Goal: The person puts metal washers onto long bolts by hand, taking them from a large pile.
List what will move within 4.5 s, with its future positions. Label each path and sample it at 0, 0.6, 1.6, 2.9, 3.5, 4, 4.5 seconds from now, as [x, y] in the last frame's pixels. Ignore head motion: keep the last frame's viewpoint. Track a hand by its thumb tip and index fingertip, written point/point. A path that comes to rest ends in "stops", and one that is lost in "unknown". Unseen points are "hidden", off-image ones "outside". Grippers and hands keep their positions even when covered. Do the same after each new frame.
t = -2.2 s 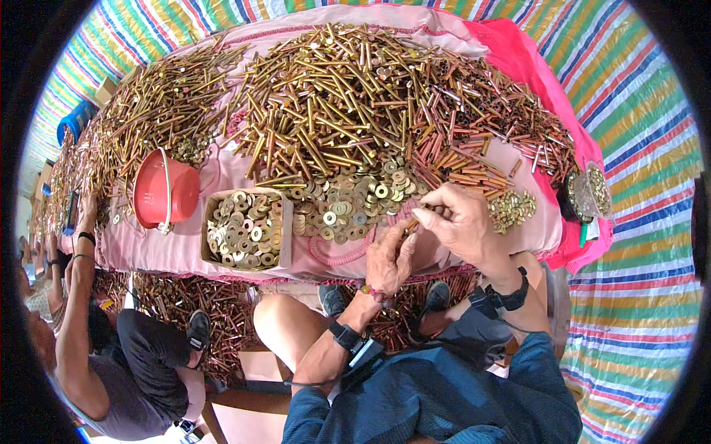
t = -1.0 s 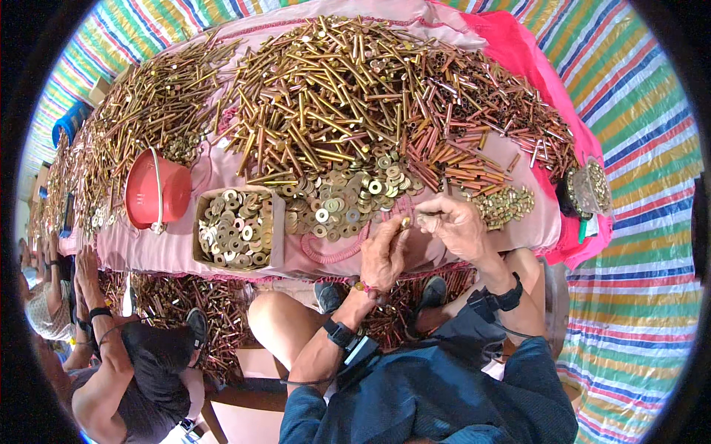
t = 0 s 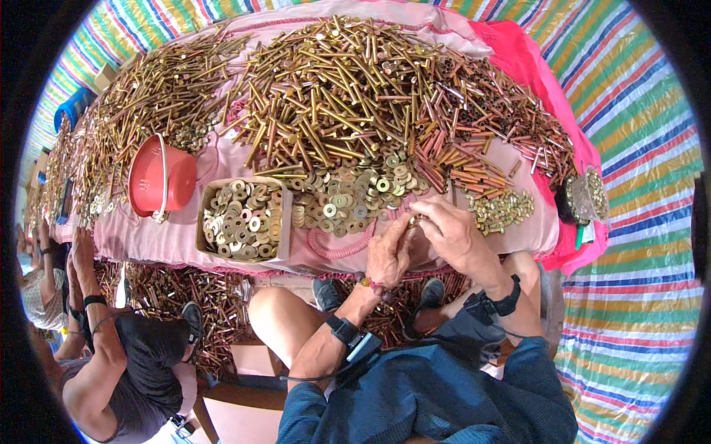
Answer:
left hand: [410, 232]/[410, 213] [410, 234]/[412, 214] [405, 239]/[410, 217] [403, 238]/[408, 218] [401, 241]/[410, 219] stops
right hand: [426, 223]/[418, 202] [425, 224]/[417, 213] [417, 226]/[416, 214] [415, 230]/[419, 221] [405, 235]/[416, 218] [407, 232]/[416, 219] [406, 239]/[423, 229]

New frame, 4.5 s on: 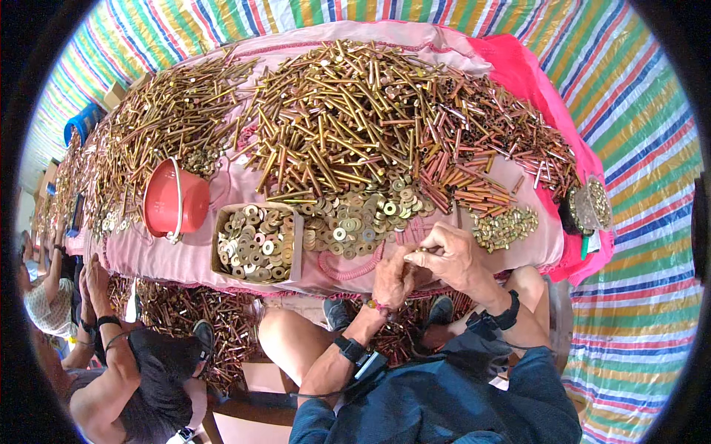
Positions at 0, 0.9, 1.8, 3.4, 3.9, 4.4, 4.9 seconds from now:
long brass bolt: hidden [365, 178] [397, 251] stops
flat metal washer: hidden hidden [408, 215] [402, 252] hidden hidden hidden
copper-colored metal sleeve: hidden hidden hidden [442, 184] [416, 229] [396, 258] [398, 256]
left hand: [409, 263]/[413, 242] [409, 271]/[407, 267] [398, 256]/[395, 243] [412, 250]/[401, 235] [410, 251]/[405, 239] [403, 256]/[400, 232] [405, 253]/[399, 232]
right hand: [411, 259]/[428, 249] [370, 185]/[384, 187] [403, 214]/[405, 209] [439, 186]/[443, 175] [425, 215]/[427, 206] [424, 248]/[426, 239] [464, 212]/[473, 212]

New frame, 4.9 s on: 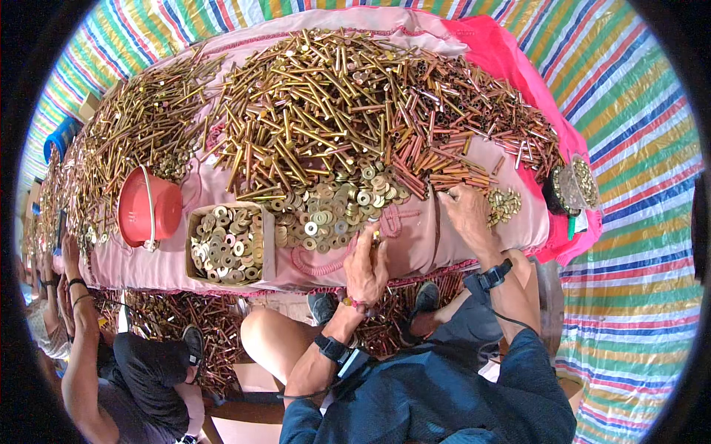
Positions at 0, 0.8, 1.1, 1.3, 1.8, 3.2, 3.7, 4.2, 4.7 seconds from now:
long brass bolt: [375, 241] [383, 241] [385, 242] [384, 242] [388, 238] [389, 244] [389, 242] [386, 250] [386, 254]
left hand: [383, 243]/[374, 222] [387, 247]/[382, 224] [387, 246]/[384, 223] [385, 249]/[383, 224] [380, 255]/[384, 223] [381, 257]/[388, 230] [380, 260]/[388, 232] [380, 259]/[387, 232] [385, 257]/[389, 238]
right hand: [443, 197]/[452, 197] [393, 239]/[383, 223] [392, 237]/[385, 224] [392, 238]/[386, 229] [395, 240]/[391, 241] [396, 240]/[396, 231] [392, 242]/[391, 224] [381, 249]/[389, 232] [383, 257]/[403, 248]

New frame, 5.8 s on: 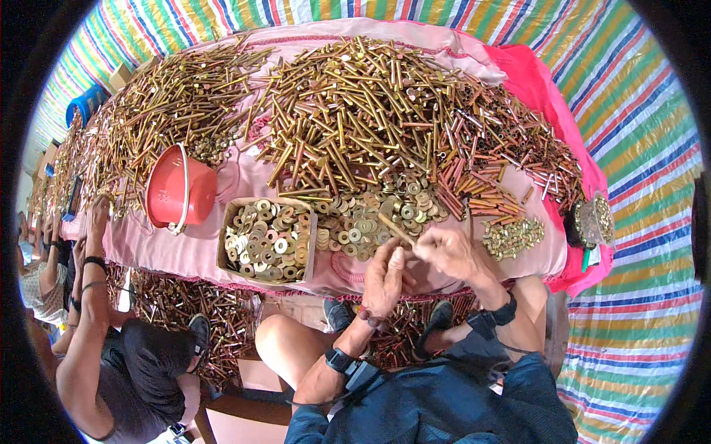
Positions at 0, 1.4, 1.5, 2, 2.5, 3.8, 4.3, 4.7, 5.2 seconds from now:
long brass bolt: [397, 230] [407, 249] [408, 249] [414, 248] [425, 254] [420, 252] [422, 261] [427, 263] [427, 257]
flat metal washer: hidden hidden hidden hidden hidden [439, 245] [431, 255] [435, 258] [425, 262]
copper-colored metal sleeve: hidden hidden hidden hidden hidden [464, 219] [449, 251] [455, 254] [469, 237]
left hand: [401, 251]/[405, 243] [411, 258]/[406, 257] [411, 258]/[405, 257] [419, 257]/[414, 259] [429, 260]/[424, 253] [425, 259]/[422, 249] [425, 264]/[426, 249] stops
right hand: [417, 245]/[419, 251] [421, 206]/[422, 193] [420, 205]/[419, 193] [464, 218]/[465, 213] [457, 218]/[461, 212] [438, 244]/[450, 243] [437, 249]/[440, 256] [440, 246]/[444, 256] [460, 233]/[455, 226]

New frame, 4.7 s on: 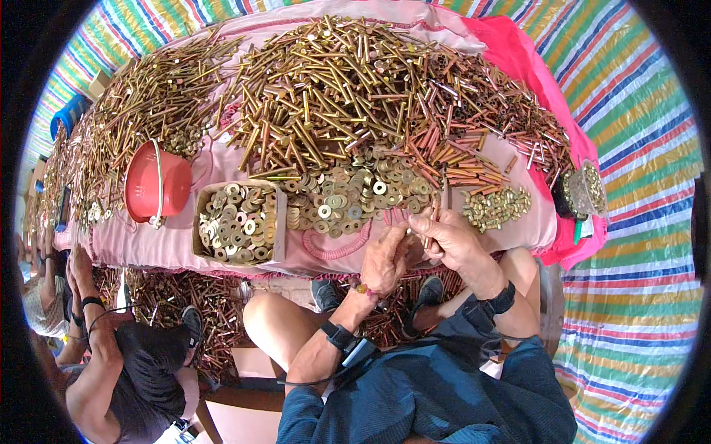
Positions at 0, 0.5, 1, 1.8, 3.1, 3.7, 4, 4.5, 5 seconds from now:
copper-colored metal sleeve: [431, 225] [444, 207] [428, 208] [405, 234] [401, 233] [401, 238] [400, 240] hidden hidden
small brass nut: hidden hidden hidden hidden [424, 213] [411, 224] stops
right hand: [415, 217]/[421, 229] [434, 203]/[430, 197] [417, 216]/[428, 186] [410, 239]/[408, 230] [428, 216]/[418, 202] [411, 228]/[409, 215] [410, 236]/[410, 218] [406, 237]/[412, 220] [404, 239]/[414, 229]

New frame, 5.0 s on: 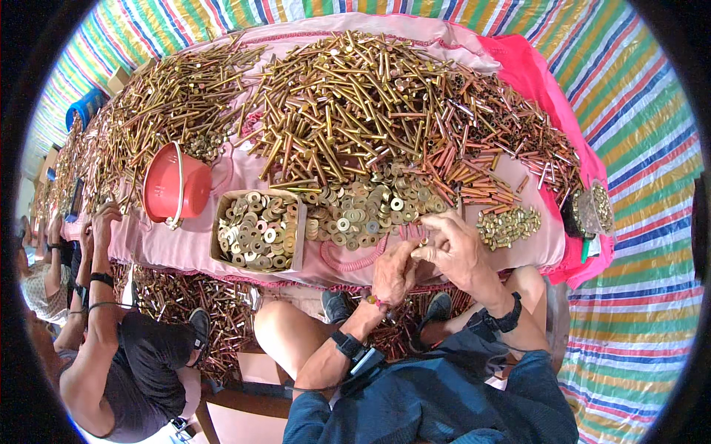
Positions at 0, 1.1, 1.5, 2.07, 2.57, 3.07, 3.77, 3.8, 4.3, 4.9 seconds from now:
long brass bolt: hidden [380, 170] [410, 239] stops
flat metal washer: hidden hidden hidden hidden [399, 206] [422, 205] [408, 241] [409, 241] hidden hidden
copper-colored metal sleeve: hidden hidden hidden hidden hidden hidden hidden hidden [443, 201] [409, 247]
left hand: [414, 259]/[418, 240] [428, 271]/[425, 264] [413, 250]/[411, 238] [411, 247]/[410, 236] [413, 249]/[411, 236] [414, 247]/[410, 238] [411, 247]/[408, 231] [412, 247]/[408, 230] [414, 246]/[411, 235] [412, 252]/[413, 233]
right hand: [419, 254]/[429, 245] [394, 178]/[387, 168] [431, 187]/[430, 176] [425, 211]/[425, 207] [395, 209]/[408, 204] [417, 203]/[421, 205] [434, 192]/[440, 185] [434, 191]/[440, 183] [449, 182]/[450, 182] [415, 245]/[420, 233]

